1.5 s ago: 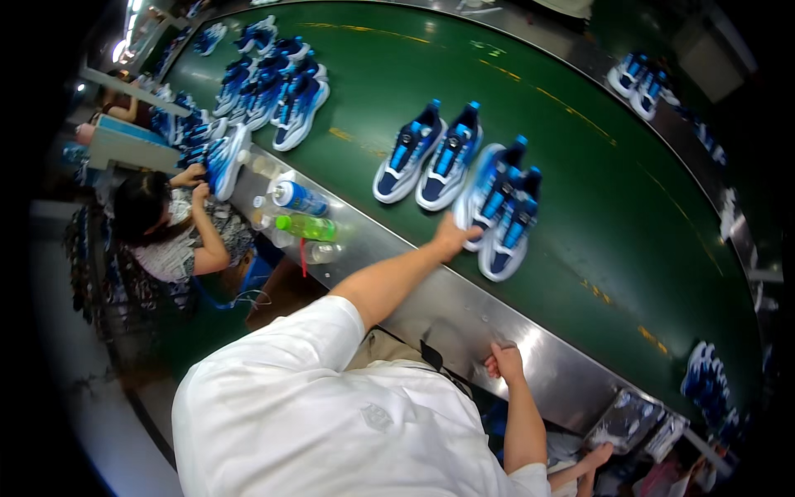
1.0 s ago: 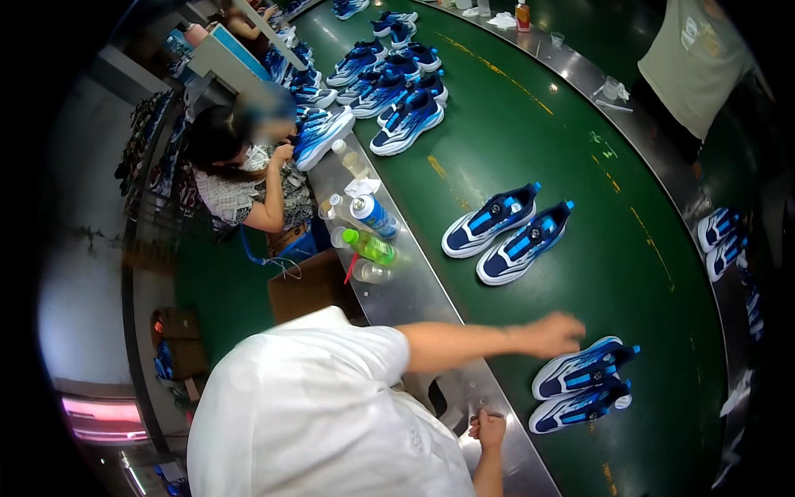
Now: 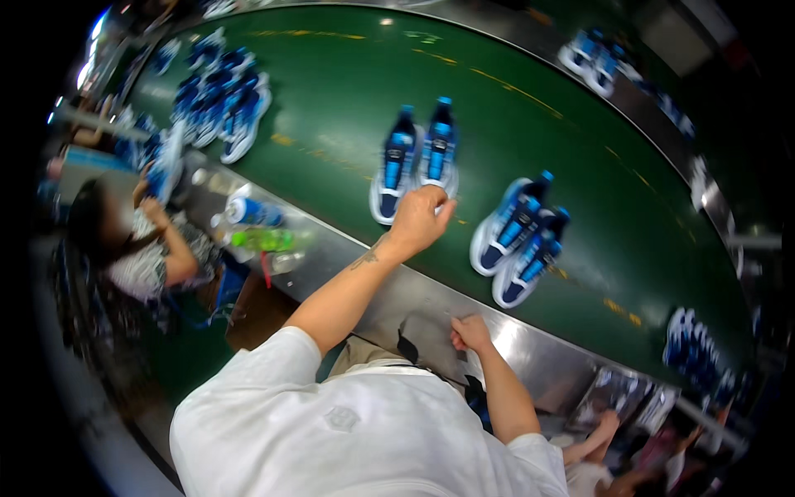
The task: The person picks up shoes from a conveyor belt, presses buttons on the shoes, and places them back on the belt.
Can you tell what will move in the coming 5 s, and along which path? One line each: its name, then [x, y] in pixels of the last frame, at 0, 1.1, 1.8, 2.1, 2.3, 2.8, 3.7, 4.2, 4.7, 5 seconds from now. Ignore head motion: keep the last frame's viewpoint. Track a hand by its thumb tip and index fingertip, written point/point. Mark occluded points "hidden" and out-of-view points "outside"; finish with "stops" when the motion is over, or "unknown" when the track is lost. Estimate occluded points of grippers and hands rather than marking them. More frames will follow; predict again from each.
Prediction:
left hand: [459, 211]/[448, 197] [456, 288]/[453, 281] [452, 290]/[452, 284] [460, 288]/[457, 285] [460, 284]/[460, 279] [406, 291]/[399, 270] [388, 314]/[375, 288] [397, 308]/[382, 285] [409, 297]/[393, 274] unknown
right hand: [451, 321]/[453, 338] [421, 390]/[424, 383] [403, 375]/[407, 370] [390, 394]/[390, 390] [396, 390]/[396, 385] [409, 376]/[411, 369] [429, 356]/[430, 349] [433, 344]/[437, 335] [423, 348]/[426, 345] [417, 372]/[417, 364]

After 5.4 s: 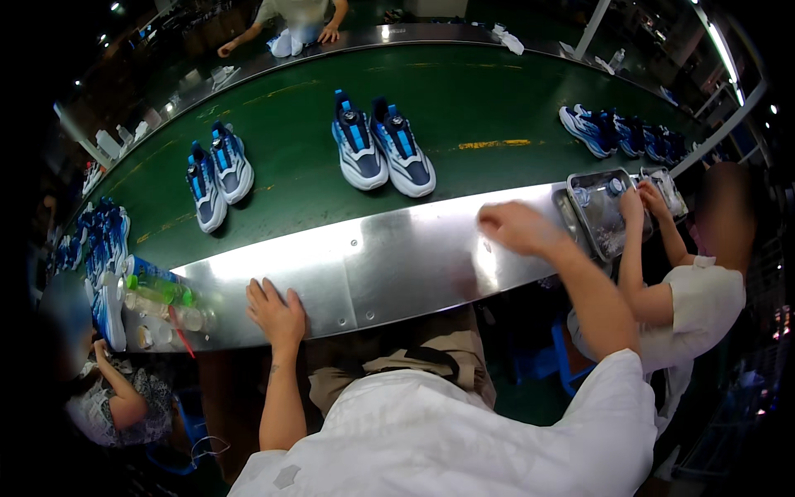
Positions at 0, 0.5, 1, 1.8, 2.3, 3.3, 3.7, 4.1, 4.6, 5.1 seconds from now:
blue and white sneaker: [583, 130] [583, 135] [584, 145] [407, 252] [400, 272] [407, 276] stops
blue and white sneaker: [600, 129] [599, 128] [599, 134] [457, 237] [512, 234] [524, 240] stops
left hand: [288, 294]/[263, 282] [269, 322]/[251, 301] [442, 223]/[444, 199] [415, 269]/[386, 256] [395, 286]/[386, 289] [417, 285]/[423, 275] [414, 281]/[381, 237] [405, 280]/[397, 258] stops
right hand: [483, 227]/[482, 225] [607, 156]/[611, 145] [598, 166]/[611, 154] [446, 319]/[427, 281] [529, 275]/[521, 238] [429, 279]/[424, 261] [450, 292]/[434, 273] [423, 269]/[415, 262] [431, 278]/[434, 265] [417, 278]/[421, 261]

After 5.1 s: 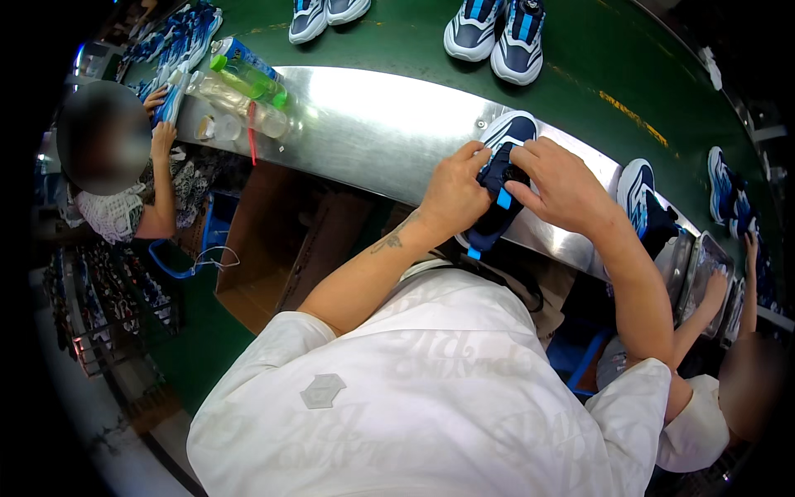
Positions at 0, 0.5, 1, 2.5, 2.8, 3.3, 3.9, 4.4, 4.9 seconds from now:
blue and white sneaker: [498, 181] [500, 183] [506, 185] [475, 162] stops
blue and white sneaker: [646, 210] [646, 210] [646, 210] [557, 205] [562, 204] [558, 204] [564, 207] stops
left hand: [489, 183]/[492, 153] [486, 183]/[493, 155] [487, 193]/[496, 150] [549, 214]/[535, 192] [556, 206]/[544, 186] [546, 208]/[540, 184] [550, 208]/[546, 187] [548, 210]/[545, 188] [547, 207]/[551, 175]
right hand: [507, 185]/[522, 172] [498, 180]/[524, 190] [514, 201]/[534, 156] [585, 230]/[592, 181] [577, 195]/[571, 173] [559, 196]/[579, 196] [566, 201]/[583, 200] [568, 205]/[586, 204] [573, 196]/[584, 197]

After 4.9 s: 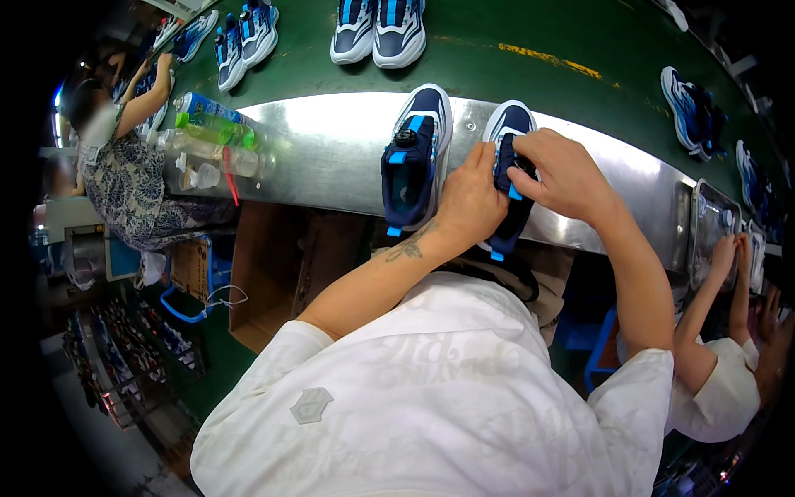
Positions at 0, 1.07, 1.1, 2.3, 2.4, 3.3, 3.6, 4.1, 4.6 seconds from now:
blue and white sneaker: [415, 159] [415, 159] [415, 159] [412, 158] [417, 156] [435, 154] stops
blue and white sneaker: [509, 178] [508, 175] [507, 175] [493, 191] stops
left hand: [500, 184]/[495, 151] [498, 179]/[497, 154] [498, 179]/[496, 154] [387, 161]/[367, 124] [411, 165]/[395, 132] [419, 168]/[411, 143] stops
right hand: [517, 165]/[531, 164] [504, 172]/[524, 165] [505, 172]/[525, 164] [429, 137]/[426, 126] [421, 141]/[415, 128] [420, 150]/[462, 152] [438, 145]/[444, 127] [412, 151]/[449, 150] [430, 169]/[431, 129]

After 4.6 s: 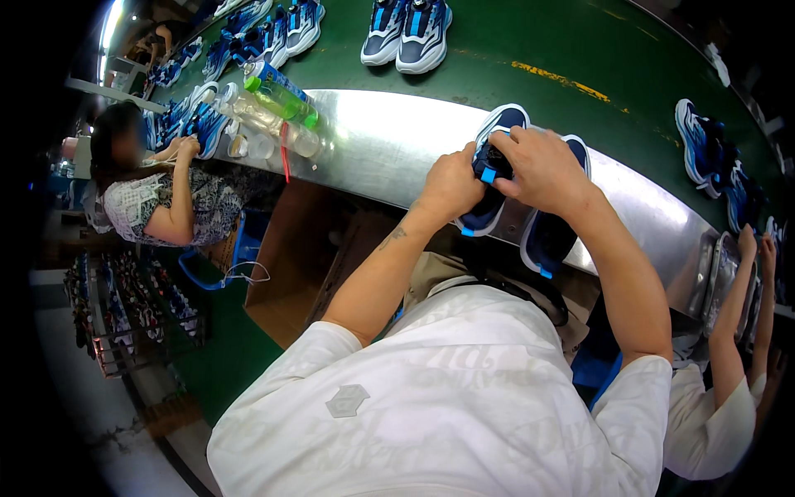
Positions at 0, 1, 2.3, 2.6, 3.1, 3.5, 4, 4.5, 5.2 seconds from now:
blue and white sneaker: [493, 169] [531, 202] [512, 40] [512, 40] [512, 40] [514, 41] [576, 95] [666, 256] [658, 268]
blue and white sneaker: [554, 215] [580, 218] [560, 48] [560, 48] [560, 48] [566, 41] [619, 79] [717, 249] [761, 248]
blue and white sneaker: [693, 143] [693, 143] [693, 143] [693, 143] [693, 143] [693, 143] [693, 143] [693, 143] [668, 116]
blue and white sneaker: [715, 154] [715, 154] [715, 154] [715, 154] [715, 154] [715, 154] [715, 154] [715, 154] [671, 155]
left hand: [477, 177]/[473, 157] [507, 228]/[513, 195] [458, 140]/[459, 131] [464, 140]/[464, 131] [480, 88]/[477, 62] [500, 94]/[485, 66] [497, 113]/[496, 114] [481, 112]/[479, 111] [482, 115]/[479, 105]
right hand: [493, 184]/[499, 147] [518, 291]/[523, 243] [658, 142]/[664, 129] [690, 141]/[685, 128] [627, 178]/[633, 148] [538, 77]/[524, 32] [610, 123]/[606, 100] [689, 324]/[686, 301] [639, 161]/[641, 140]

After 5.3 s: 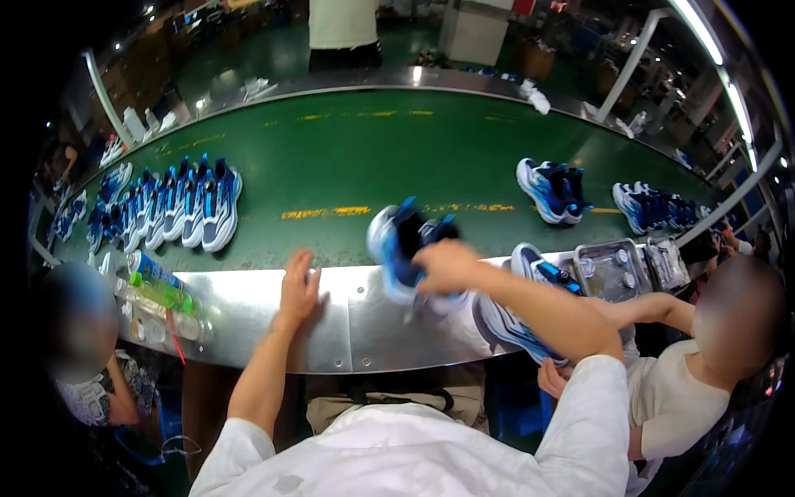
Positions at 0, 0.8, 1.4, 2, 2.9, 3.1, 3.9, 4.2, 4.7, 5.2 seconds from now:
blue and white sneaker: [396, 250] [375, 342] [348, 342] [352, 343] [357, 369] [371, 371] [391, 373] [392, 375] [390, 375] [342, 339]
blue and white sneaker: [440, 258] [489, 306] [489, 306] [489, 306] [489, 306] [489, 306] [489, 306] [489, 306] [489, 306] [505, 310]
left hand: [322, 275]/[317, 258] [370, 335]/[367, 316] [374, 338]/[370, 296] [389, 336]/[390, 302] [384, 335]/[381, 314] [387, 337]/[385, 316] [390, 341]/[390, 319] [392, 342]/[391, 318] [390, 347]/[391, 316] [329, 323]/[322, 299]
right hand: [427, 288]/[421, 265] [423, 331]/[407, 302] [400, 346]/[408, 295] [409, 358]/[408, 321] [392, 337]/[405, 324] [397, 338]/[413, 327] [404, 345]/[419, 332] [398, 343]/[419, 332] [407, 356]/[390, 332] [528, 299]/[510, 271]

